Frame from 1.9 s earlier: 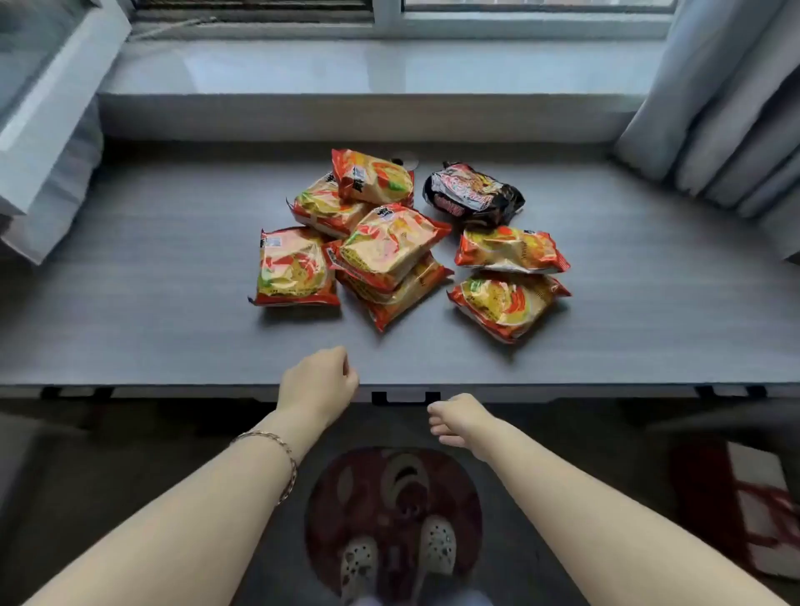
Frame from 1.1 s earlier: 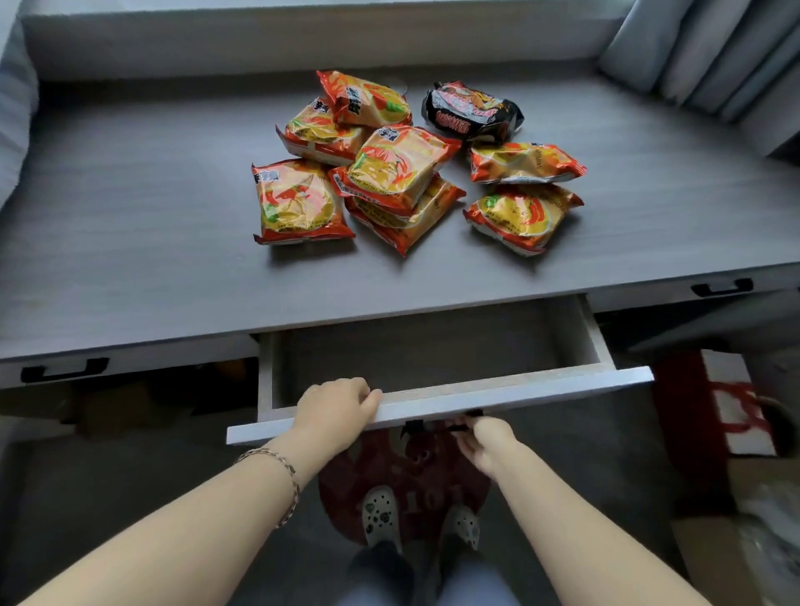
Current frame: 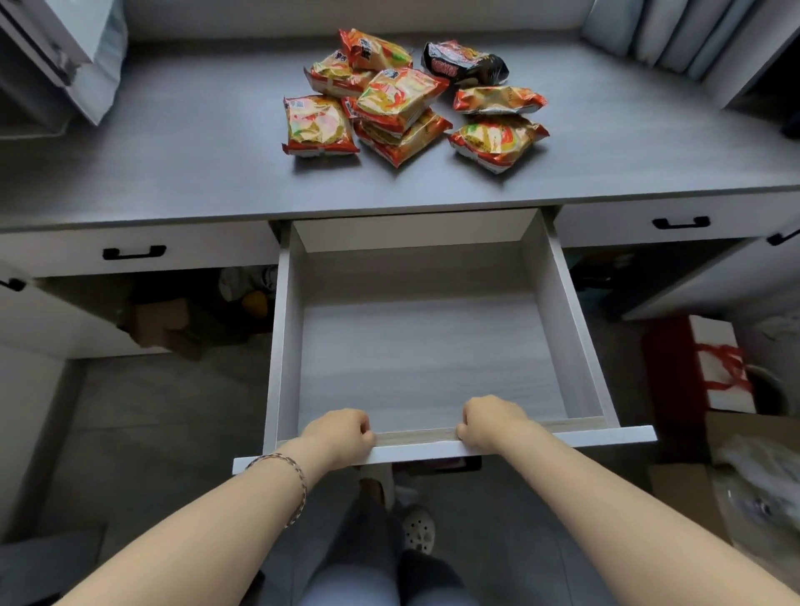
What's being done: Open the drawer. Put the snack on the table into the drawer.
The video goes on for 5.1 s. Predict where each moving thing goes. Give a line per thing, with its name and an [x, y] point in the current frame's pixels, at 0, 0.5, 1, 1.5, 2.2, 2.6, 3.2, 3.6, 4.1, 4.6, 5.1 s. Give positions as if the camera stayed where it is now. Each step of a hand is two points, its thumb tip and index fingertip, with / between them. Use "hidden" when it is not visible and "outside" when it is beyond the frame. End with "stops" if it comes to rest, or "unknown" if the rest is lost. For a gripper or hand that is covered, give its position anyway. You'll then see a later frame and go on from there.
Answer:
grey wooden drawer: [431, 344] [448, 310] stops
orange noodle packet: [319, 126] [319, 126] [325, 135] [331, 158] [362, 333] [353, 324] stops
orange noodle packet: [398, 97] [398, 97] [389, 84] [389, 93] [406, 342] [379, 355] stops
orange noodle packet: [402, 137] [402, 137] [402, 137] [402, 137] [402, 137] [402, 137] [406, 141] [410, 166] [420, 346] [404, 341] [408, 344]
orange noodle packet: [336, 75] [336, 75] [336, 75] [336, 75] [336, 75] [336, 75] [345, 83] [345, 98] [410, 230] [368, 296] [366, 292]
left hand: [367, 428]/[366, 435] [306, 239]/[313, 247] [318, 103]/[281, 96] [326, 119]/[293, 126] [355, 295]/[358, 266] [389, 250]/[401, 242] [368, 99]/[347, 46] [356, 108]/[378, 72] [385, 249]/[433, 228] [399, 284]/[396, 278] [407, 100]/[408, 58]
right hand: [467, 419]/[471, 423] [387, 252]/[389, 260] [376, 85]/[416, 93] [368, 91]/[413, 112] [419, 342]/[426, 362] [428, 276]/[448, 288] [366, 118]/[436, 115] [375, 142]/[442, 136] [402, 302]/[445, 339] [417, 290]/[428, 295] [459, 136]/[511, 137]

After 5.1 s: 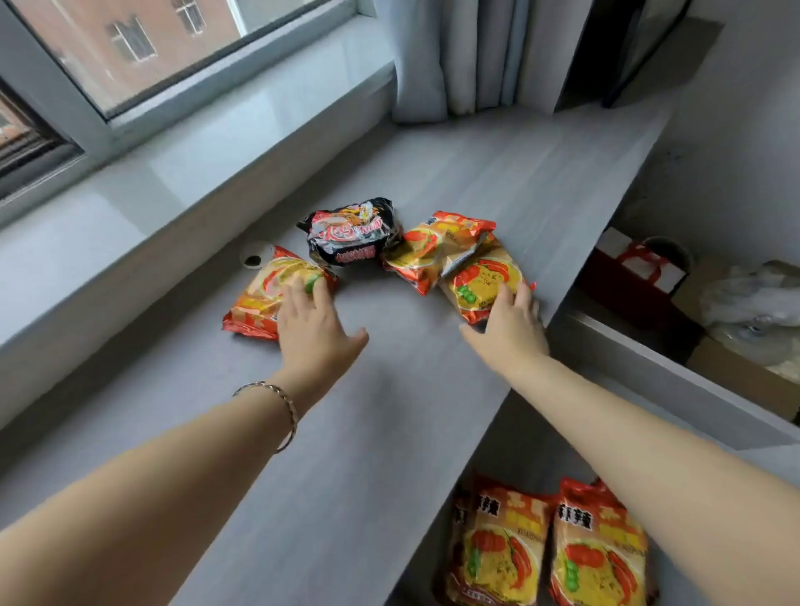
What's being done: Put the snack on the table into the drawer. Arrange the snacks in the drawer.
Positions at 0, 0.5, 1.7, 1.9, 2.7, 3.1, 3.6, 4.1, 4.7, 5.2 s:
orange noodle packet: [455, 544] [455, 544] [455, 544] [455, 544] [455, 544] [455, 544] [455, 544] [455, 544] outside outside
orange noodle packet: [502, 547] [502, 547] [502, 547] [502, 547] [502, 547] [502, 547] [502, 547] [507, 558] outside outside
orange noodle packet: [278, 296] [299, 302] [523, 474] stops
orange noodle packet: [486, 282] [480, 301] [634, 499] stops
orange noodle packet: [438, 249] [438, 249] [438, 249] [438, 249] [489, 266] [733, 438] [717, 508] [691, 513] stops
black noodle packet: [351, 232] [351, 232] [351, 232] [351, 232] [414, 245] [608, 399] [592, 425] stops
left hand: [363, 325]/[317, 279] [330, 314]/[292, 273] [551, 389]/[550, 358] [442, 306]/[443, 273] [389, 273]/[390, 240] [562, 453]/[569, 405] [596, 479]/[595, 422] [503, 559]/[476, 530] [448, 562]/[442, 502] outside/[472, 513]
right hand: [463, 321]/[506, 281] [447, 321]/[509, 282] [596, 386]/[589, 381] [496, 307]/[510, 286] [514, 275]/[519, 281] [749, 463]/[761, 477] [687, 529]/[679, 511] [500, 536]/[543, 520] [511, 594]/[523, 565] [535, 582]/[553, 597]

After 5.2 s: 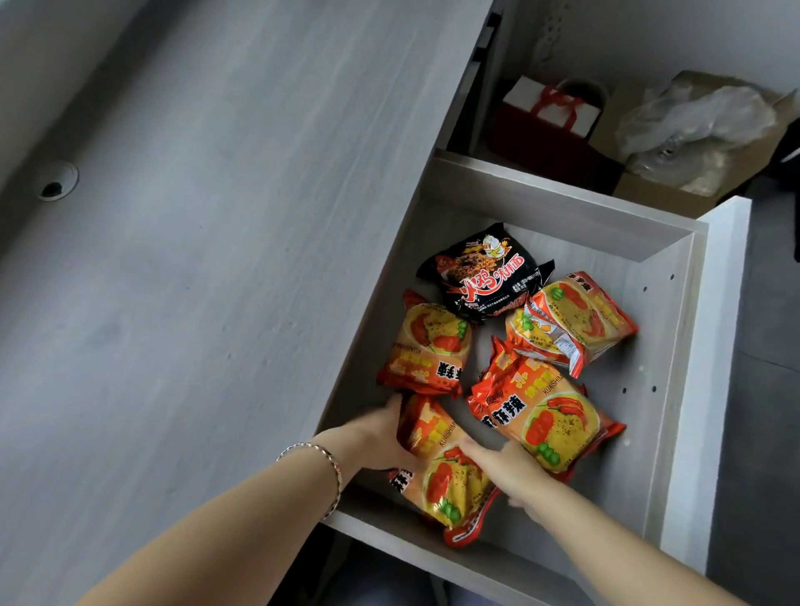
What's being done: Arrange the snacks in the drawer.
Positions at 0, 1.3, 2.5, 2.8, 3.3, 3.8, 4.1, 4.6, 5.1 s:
orange noodle packet: [456, 510] [384, 491] hidden hidden hidden hidden hidden hidden hidden
orange noodle packet: [550, 431] [520, 415] [511, 493] [490, 516] hidden hidden hidden hidden hidden
orange noodle packet: [541, 410] [526, 408] [496, 475] [474, 499] [479, 491] stops
orange noodle packet: [440, 469] [383, 459] [393, 441] stops
orange noodle packet: [428, 347] [428, 347] [428, 347] [428, 347] [428, 347] [416, 361] [402, 364] [395, 367] [401, 364]
orange noodle packet: [579, 320] [579, 320] [579, 320] [579, 320] [579, 320] [579, 320] [579, 320] [558, 326] [511, 368]
left hand: [426, 467]/[393, 393] [411, 445]/[395, 408] [491, 480]/[475, 411] [468, 495]/[463, 431] [447, 369]/[443, 340] [430, 393]/[437, 322] [437, 367]/[433, 337] [428, 394]/[428, 340] [499, 326]/[468, 292]
right hand: [456, 433]/[483, 440] [499, 437]/[555, 367] [515, 479]/[521, 439] [485, 494]/[496, 483] [493, 404]/[498, 409] [496, 347]/[488, 349] [501, 362]/[493, 359] [572, 368]/[563, 279] [525, 403]/[511, 323]

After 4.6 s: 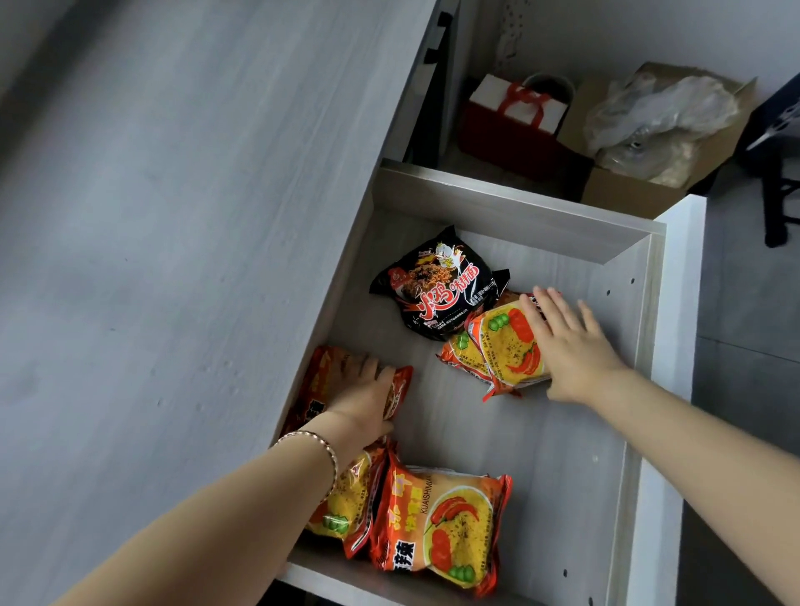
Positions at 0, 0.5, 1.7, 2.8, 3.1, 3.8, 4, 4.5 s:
orange noodle packet: [468, 352] [468, 352] [468, 352] [489, 420] [459, 427] [451, 431] stops
orange noodle packet: [519, 342] [465, 398] [346, 400] [362, 392] [360, 395] [353, 401] stops
black noodle packet: [440, 284] [440, 284] [440, 284] [440, 284] [440, 284] [421, 290] [422, 290] [388, 299]
left hand: [392, 419]/[391, 360] [452, 351]/[423, 312] [357, 399]/[333, 336] [382, 423]/[390, 357] [393, 401]/[390, 353] [397, 380]/[375, 353] [396, 379]/[373, 348] [386, 381]/[348, 317]
right hand: [540, 382]/[525, 290] [487, 428]/[468, 343] [369, 391]/[369, 387] [487, 470]/[511, 371] [443, 436]/[443, 371] [430, 300]/[437, 328] [419, 317]/[431, 339] [421, 314]/[435, 326]

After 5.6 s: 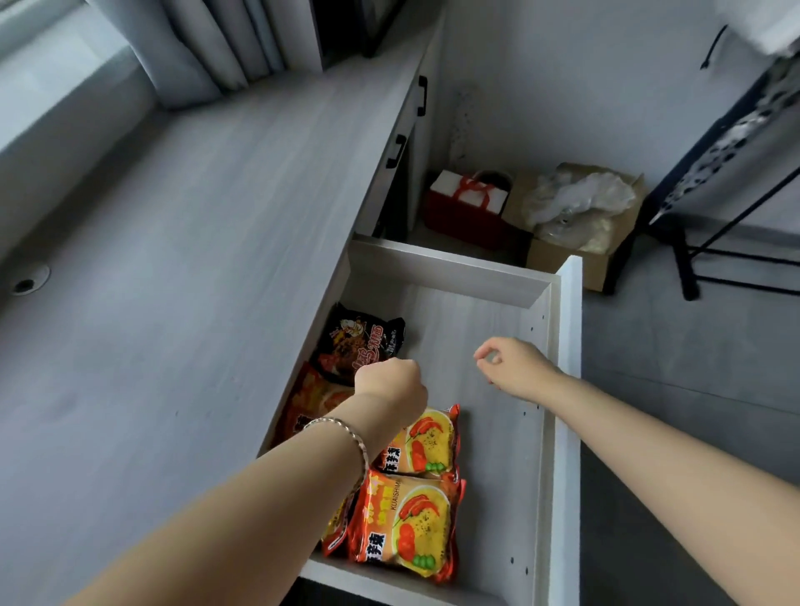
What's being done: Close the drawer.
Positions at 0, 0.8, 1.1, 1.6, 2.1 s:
grey wooden drawer: [431, 419] [440, 410] [388, 374] [320, 370] [311, 333]
left hand: [409, 376]/[402, 381] [494, 380]/[491, 394] [453, 395]/[461, 415] [341, 377]/[332, 375] [318, 360]/[323, 352]
right hand: [480, 357]/[474, 357] [548, 356]/[542, 353] [471, 340]/[471, 338] [351, 321]/[339, 317] [324, 314]/[315, 314]

